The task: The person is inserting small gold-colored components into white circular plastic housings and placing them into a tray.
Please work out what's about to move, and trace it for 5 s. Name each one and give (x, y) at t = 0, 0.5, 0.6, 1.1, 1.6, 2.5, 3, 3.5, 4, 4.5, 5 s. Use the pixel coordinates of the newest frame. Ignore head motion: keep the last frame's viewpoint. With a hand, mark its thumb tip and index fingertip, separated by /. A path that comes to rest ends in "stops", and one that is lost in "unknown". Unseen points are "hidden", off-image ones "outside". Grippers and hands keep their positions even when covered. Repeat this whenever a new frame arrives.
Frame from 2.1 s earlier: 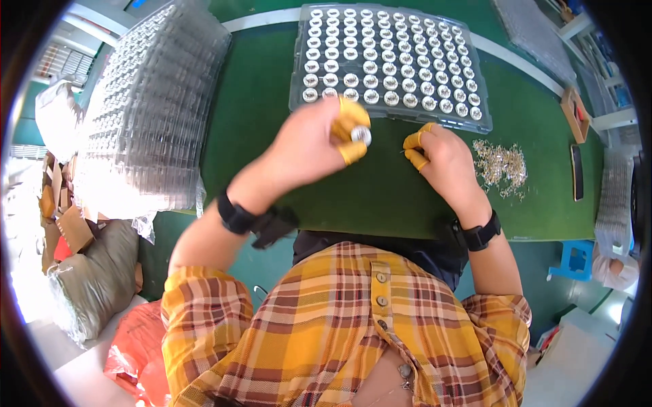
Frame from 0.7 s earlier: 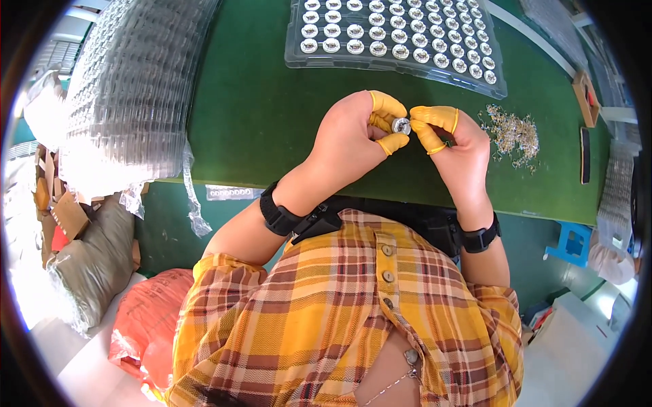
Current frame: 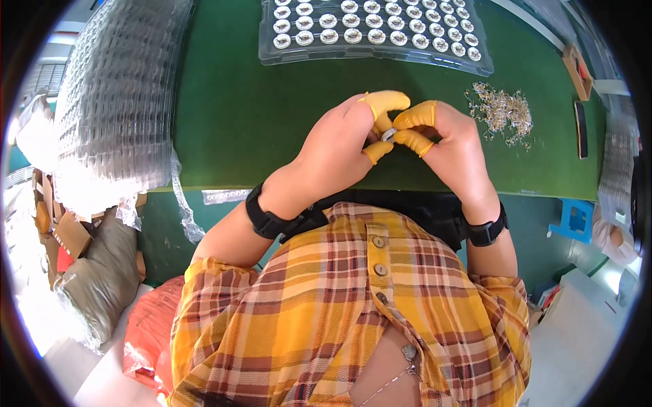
white circular plastic housing: (388, 134) (378, 109) (380, 110) (388, 110) (391, 117) (397, 120) (402, 120) (404, 125) (392, 117) (335, 9) (328, 8)
left hand: (382, 144)/(398, 102) (379, 121)/(380, 91) (380, 120)/(383, 92) (393, 126)/(390, 94) (394, 132)/(390, 101) (396, 133)/(393, 103) (403, 133)/(398, 106) (407, 136)/(400, 109) (390, 130)/(401, 92) (315, 23)/(314, 3) (328, 2)/outside
right hand: (403, 136)/(403, 124) (444, 118)/(445, 114) (442, 120)/(444, 114) (415, 118)/(413, 105) (409, 116)/(411, 104) (412, 123)/(415, 113) (416, 122)/(418, 114) (416, 127)/(419, 119) (407, 118)/(409, 106) (349, 11)/(357, 6) (418, 45)/(415, 39)

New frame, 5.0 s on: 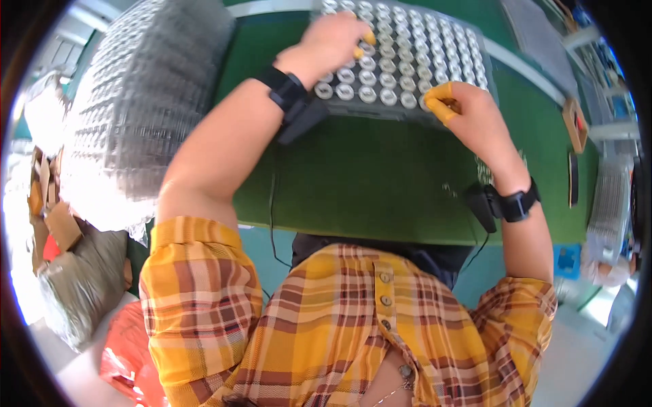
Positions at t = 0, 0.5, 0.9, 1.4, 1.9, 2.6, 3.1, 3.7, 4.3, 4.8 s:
white circular plastic housing: (367, 48) (388, 137) (399, 170) (408, 180) (410, 196) (405, 171) (398, 161) (400, 171) (398, 175) (360, 44)
left hand: (354, 50)/(364, 43) (381, 143)/(386, 122) (396, 179)/(400, 156) (404, 190)/(408, 167) (403, 198)/(425, 175) (407, 183)/(412, 160) (401, 172)/(397, 143) (403, 182)/(398, 157) (398, 185)/(410, 144) (336, 40)/(341, 32)
right hand: (433, 104)/(431, 98) (447, 180)/(447, 176) (430, 180)/(433, 170) (421, 178)/(426, 167) (423, 191)/(426, 177) (443, 186)/(443, 178) (422, 161)/(424, 147) (415, 170)/(419, 160) (411, 174)/(415, 163) (366, 44)/(376, 40)

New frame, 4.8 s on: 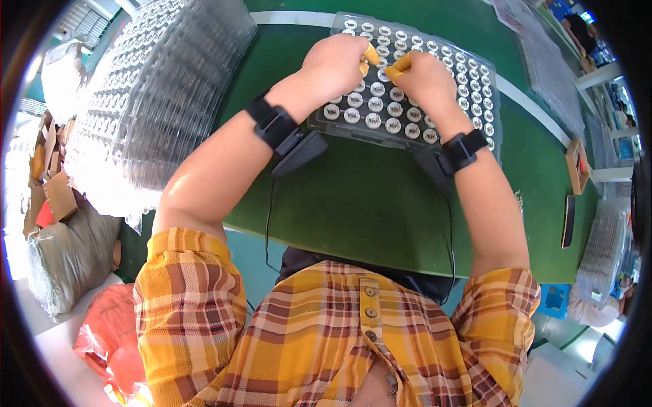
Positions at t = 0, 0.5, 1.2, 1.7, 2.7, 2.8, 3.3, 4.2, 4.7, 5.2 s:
white circular plastic housing: (382, 62) (382, 63) (436, 224) (431, 232) (432, 217) (428, 212) (424, 218) (406, 253) (409, 205) (415, 204)
left hand: (361, 66)/(368, 58) (379, 74)/(387, 66) (416, 225)/(436, 214) (410, 231)/(429, 223) (421, 223)/(429, 198) (420, 216)/(428, 192) (421, 224)/(426, 203) (395, 247)/(424, 234) (408, 213)/(415, 192) (411, 213)/(419, 186)
right hand: (389, 75)/(400, 72) (457, 130)/(456, 124) (472, 217)/(476, 208) (464, 227)/(469, 222) (455, 222)/(457, 215) (447, 219)/(447, 208) (436, 216)/(441, 205) (441, 241)/(444, 231) (467, 196)/(468, 191) (436, 208)/(439, 197)

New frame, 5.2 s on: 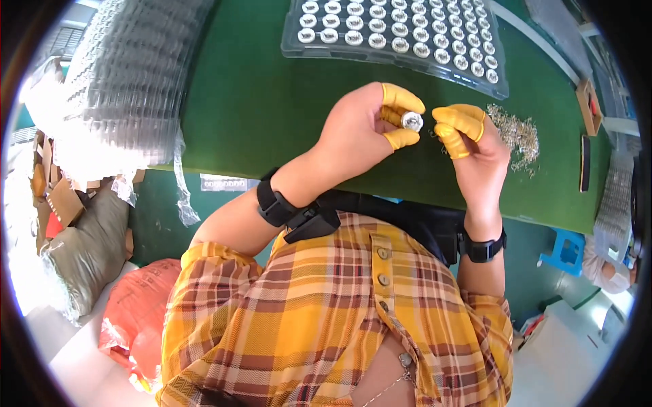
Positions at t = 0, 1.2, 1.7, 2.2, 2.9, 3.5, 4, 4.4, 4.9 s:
white circular plastic housing: (412, 122) (405, 123) outside stops
white circular plastic housing: outside outside outside (379, 31) (405, 136) (416, 138) (417, 139) (422, 147) (394, 125)
left hand: (411, 136)/(415, 106) (399, 139)/(410, 98) outside (380, 10)/(384, 4) (402, 147)/(407, 121) (411, 149)/(418, 121) (414, 152)/(418, 126) (415, 155)/(428, 128) (397, 137)/(402, 108)
right hand: (438, 129)/(440, 115) (418, 128)/(421, 117) outside (459, 84)/(455, 77) (468, 149)/(474, 144) (434, 142)/(441, 128) (435, 144)/(438, 135) (430, 151)/(437, 138) (463, 150)/(465, 140)

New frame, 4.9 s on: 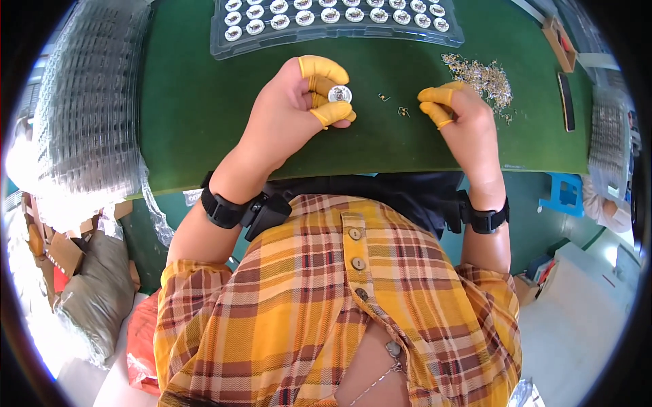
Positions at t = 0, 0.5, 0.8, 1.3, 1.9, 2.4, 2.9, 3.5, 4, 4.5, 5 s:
white circular plastic housing: (339, 96) (348, 95) (347, 98) (347, 102) (349, 103) outside outside outside outside stops
white circular plastic housing: outside outside outside outside outside outside outside outside outside (305, 98) (339, 84)
left hand: (346, 107)/(345, 75) (357, 107)/(354, 77) (357, 109)/(352, 82) (362, 114)/(353, 87) (353, 116)/(361, 77) (277, 5)/outside outside outside outside (301, 111)/(307, 84) (344, 100)/(344, 72)
right hand: (427, 106)/(427, 94) (397, 99)/(395, 92) (380, 103)/(378, 86) (371, 99)/(374, 87) (373, 103)/(373, 90) outside outside (428, 103)/(427, 93) (387, 112)/(391, 108) (384, 91)/(387, 89) (407, 75)/(404, 65)

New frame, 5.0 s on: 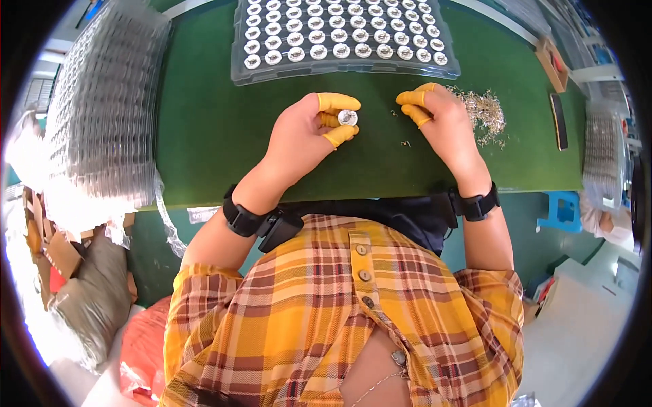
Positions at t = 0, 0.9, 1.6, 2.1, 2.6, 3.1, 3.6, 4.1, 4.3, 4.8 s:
white circular plastic housing: (347, 118) (367, 133) (367, 136) (357, 146) (362, 132) (356, 118) (361, 129) (367, 136) (362, 130) outside
left hand: (351, 132)/(352, 106) (372, 144)/(369, 119) (372, 148)/(368, 123) (356, 157)/(367, 133) (371, 146)/(373, 120) (365, 133)/(362, 101) (368, 141)/(365, 113) (367, 143)/(377, 110) (366, 144)/(372, 97) (270, 3)/outside
right hand: (408, 109)/(405, 100) (384, 130)/(387, 117) (387, 132)/(389, 122) (416, 137)/(416, 128) (408, 151)/(409, 143) (383, 124)/(387, 109) (383, 128)/(387, 118) (385, 134)/(387, 123) (380, 128)/(382, 119) outside

